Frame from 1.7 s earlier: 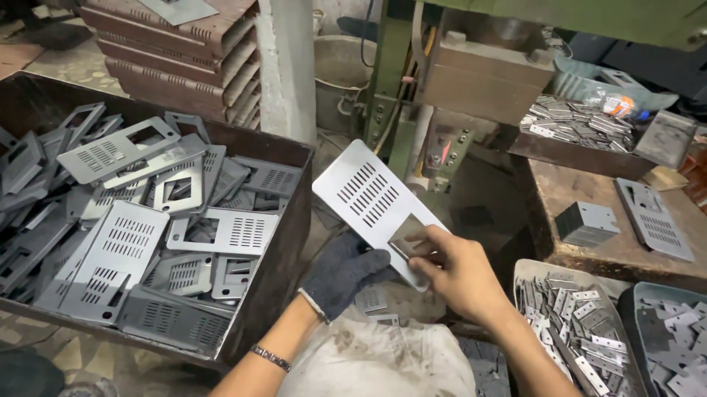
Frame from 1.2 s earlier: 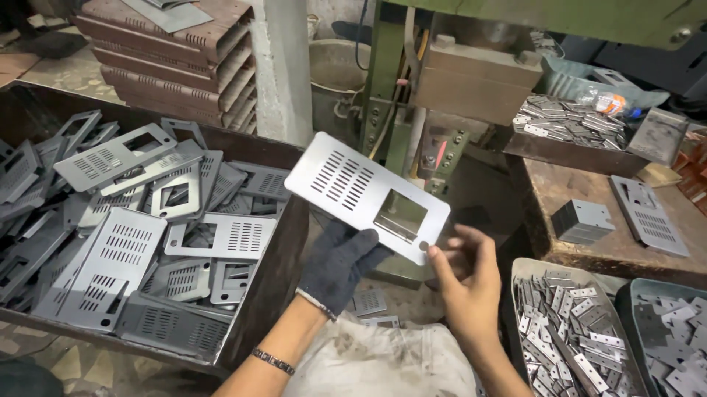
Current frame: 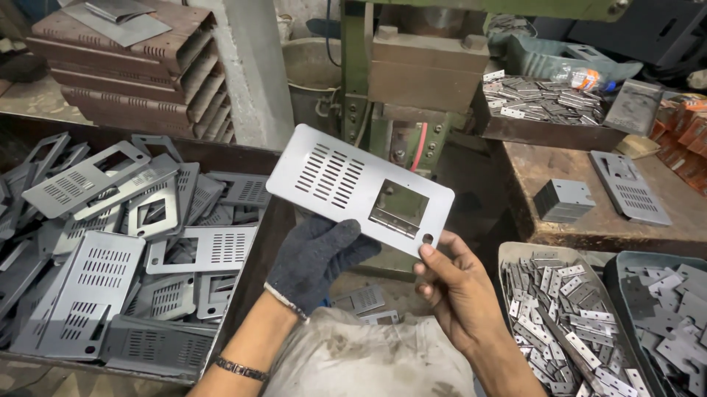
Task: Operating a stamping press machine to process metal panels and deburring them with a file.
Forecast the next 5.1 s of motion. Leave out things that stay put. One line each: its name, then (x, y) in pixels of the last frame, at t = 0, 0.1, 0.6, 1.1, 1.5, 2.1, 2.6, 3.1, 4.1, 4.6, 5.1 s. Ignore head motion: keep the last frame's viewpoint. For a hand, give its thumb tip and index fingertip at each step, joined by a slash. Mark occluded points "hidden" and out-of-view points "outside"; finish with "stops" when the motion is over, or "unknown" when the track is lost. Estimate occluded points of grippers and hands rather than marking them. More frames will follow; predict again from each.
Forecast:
slotted grey metal panel: (361, 190) (361, 188) (374, 151) (378, 124) (367, 129) (382, 129) (388, 135) (377, 123) (347, 194) (371, 233) (400, 279)
small metal hinge: (394, 223) (394, 221) (406, 173) (407, 138) (402, 148) (410, 145) (418, 149) (395, 143) hidden hidden (371, 291)
small square metal plate: (573, 192) (573, 192) (573, 192) (573, 192) (573, 192) (573, 192) (573, 192) (573, 192) (573, 192) (589, 184) (500, 185)
left hand: (349, 225)/(360, 217) (348, 224)/(359, 213) (365, 173)/(368, 155) (373, 137)/(375, 133) (371, 140)/(367, 139) (348, 126)/(353, 128) (359, 129)/(360, 135) (340, 121)/(342, 125) (328, 195)/(336, 182) unknown
right hand: (426, 247)/(425, 237) (426, 245)/(425, 235) (443, 196)/(441, 194) (440, 152)/(441, 155) (439, 154)/(441, 156) (445, 157)/(446, 159) (456, 164)/(455, 165) (432, 158)/(430, 161) (581, 186)/(617, 188) (574, 195)/(617, 189) (502, 214)/(534, 201)

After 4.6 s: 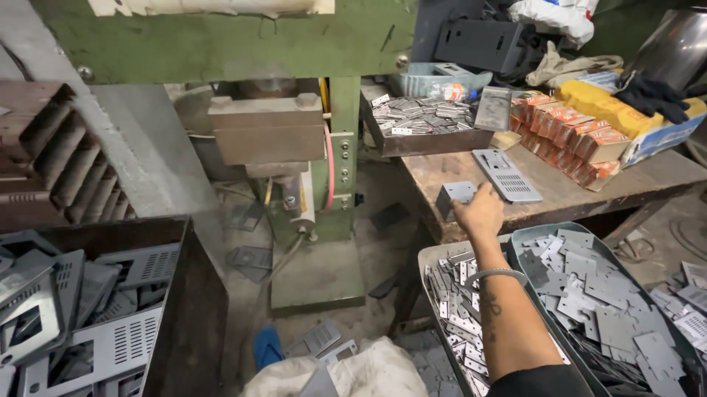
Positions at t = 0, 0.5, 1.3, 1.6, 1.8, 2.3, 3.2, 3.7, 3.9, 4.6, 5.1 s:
slotted grey metal panel: (264, 293) (298, 336) (315, 290) (315, 294) (315, 293) (314, 291) (313, 291) (316, 288) (319, 280) (290, 207) (287, 212)
small metal hinge: hidden (270, 358) (287, 311) (288, 308) (289, 306) (287, 307) (285, 308) (289, 303) (291, 294) (266, 212) (265, 214)
small square metal plate: (461, 192) (378, 215) (323, 308) (322, 308) (322, 307) (321, 306) (320, 308) (323, 304) (326, 295) (306, 210) (306, 212)
right hand: (453, 203)/(483, 191) (382, 243)/(406, 224) (332, 296)/(336, 285) (332, 304)/(334, 294) (333, 303)/(336, 293) (333, 303)/(334, 293) (331, 303)/(332, 292) (335, 299)/(338, 288) (339, 291)/(344, 280) (314, 198)/(310, 189) (314, 195)/(311, 188)

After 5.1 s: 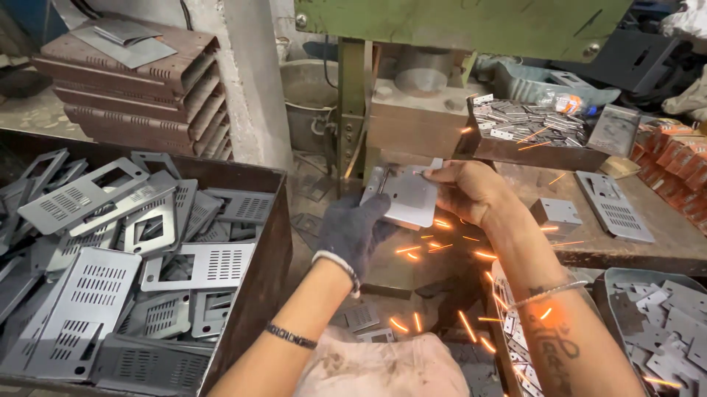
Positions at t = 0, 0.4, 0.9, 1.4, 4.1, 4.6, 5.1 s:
slotted grey metal panel: (199, 267) (199, 267) (199, 267) (199, 267) (211, 220) (294, 231) (315, 232)
left hand: (382, 196)/(387, 193) (394, 205)/(376, 175) (396, 201)/(380, 179) (398, 193)/(384, 176) (191, 236)/(207, 203) (293, 258)/(295, 229) (314, 260)/(317, 237)
right hand: (430, 173)/(427, 165) (428, 167)/(428, 164) (440, 158)/(433, 154) (427, 158)/(430, 157) unknown

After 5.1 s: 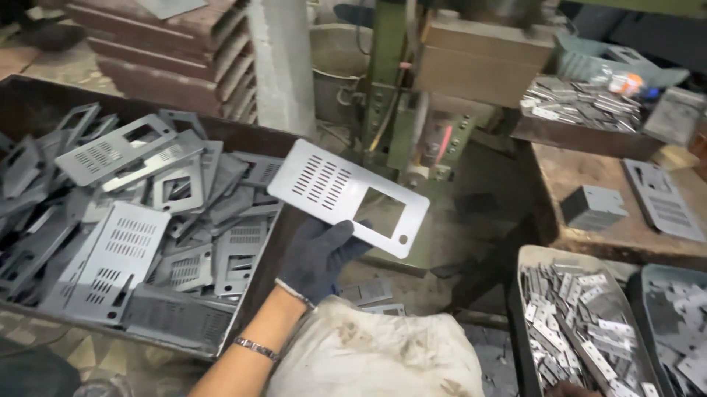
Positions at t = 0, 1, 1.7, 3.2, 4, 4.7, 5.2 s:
slotted grey metal panel: (349, 198) (426, 235) (405, 217) (403, 152) (403, 122) (417, 125) (416, 128)
small metal hinge: hidden (505, 271) (435, 249) (439, 174) (439, 141) (447, 142) (453, 144)
left hand: (347, 226)/(351, 204) (427, 268)/(427, 237) (406, 253)/(405, 222) (398, 180)/(398, 162) (406, 138)/(401, 126) (386, 133)/(383, 131) (389, 135)/(386, 131)
right hand: (556, 391)/(553, 396) (520, 278)/(530, 248) (459, 259)/(477, 237) (479, 198)/(474, 199) (476, 149)/(472, 150) (487, 154)/(485, 154) (496, 156)/(493, 159)

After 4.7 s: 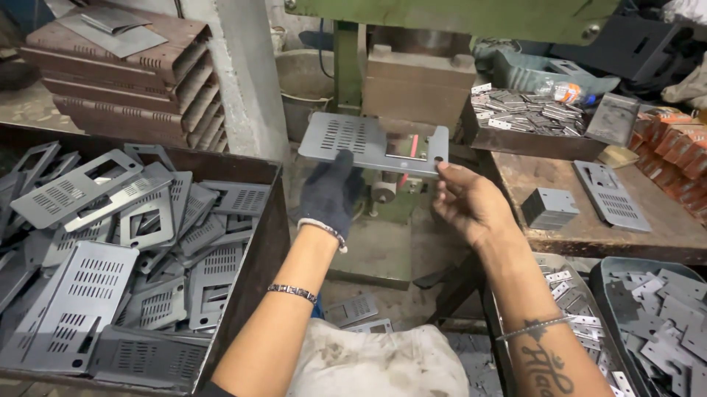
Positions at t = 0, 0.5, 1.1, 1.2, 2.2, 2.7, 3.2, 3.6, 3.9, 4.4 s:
slotted grey metal panel: (374, 146) (374, 148) (350, 143) (352, 143) (366, 340) (364, 326) (361, 311) (409, 231) stops
small metal hinge: (405, 159) (411, 160) (372, 157) (374, 158) hidden hidden (339, 328) (388, 247) stops
small square metal plate: (558, 201) (558, 201) (558, 201) (558, 201) (558, 201) (561, 198) (555, 181) (418, 246) (408, 255) (406, 260)
left hand: (346, 155)/(343, 153) (350, 156)/(346, 152) (317, 151)/(320, 149) (319, 152)/(322, 146) (328, 354)/(333, 335) unknown
right hand: (443, 167)/(442, 168) (452, 169)/(450, 171) (420, 165)/(415, 165) (422, 166)/(417, 165) (580, 221)/(618, 220) (548, 208)/(595, 204) (544, 190)/(584, 184) (430, 274)/(458, 239) (420, 284)/(437, 239) (440, 250)/(459, 225)

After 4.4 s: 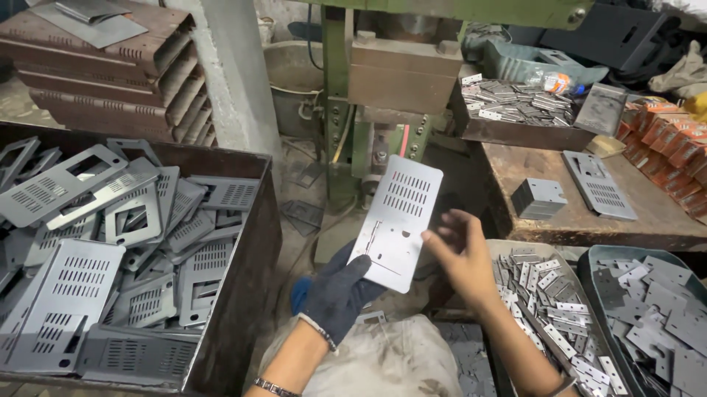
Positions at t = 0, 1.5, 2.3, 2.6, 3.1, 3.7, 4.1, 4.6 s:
slotted grey metal panel: (395, 224) (393, 230) (394, 229) (398, 228) (401, 226) (401, 223) (402, 223) (414, 207)
small metal hinge: (371, 238) (366, 245) (368, 243) (370, 242) (373, 240) (373, 238) (375, 237) (384, 223)
small square metal plate: (392, 249) (387, 256) (388, 254) (390, 253) (394, 251) (394, 249) (395, 248) (407, 234)
left hand: (364, 259)/(374, 238) (356, 269)/(367, 252) (358, 268)/(369, 252) (361, 267)/(369, 251) (364, 267)/(372, 250) (365, 266)/(373, 249) (366, 264)/(375, 248) (376, 249)/(386, 231)
right hand: (426, 239)/(445, 215) (414, 244)/(415, 236) (414, 242)/(417, 234) (418, 241)/(420, 233) (422, 238)/(424, 230) (422, 235)/(426, 228) (423, 234)/(428, 227) (437, 220)/(441, 211)

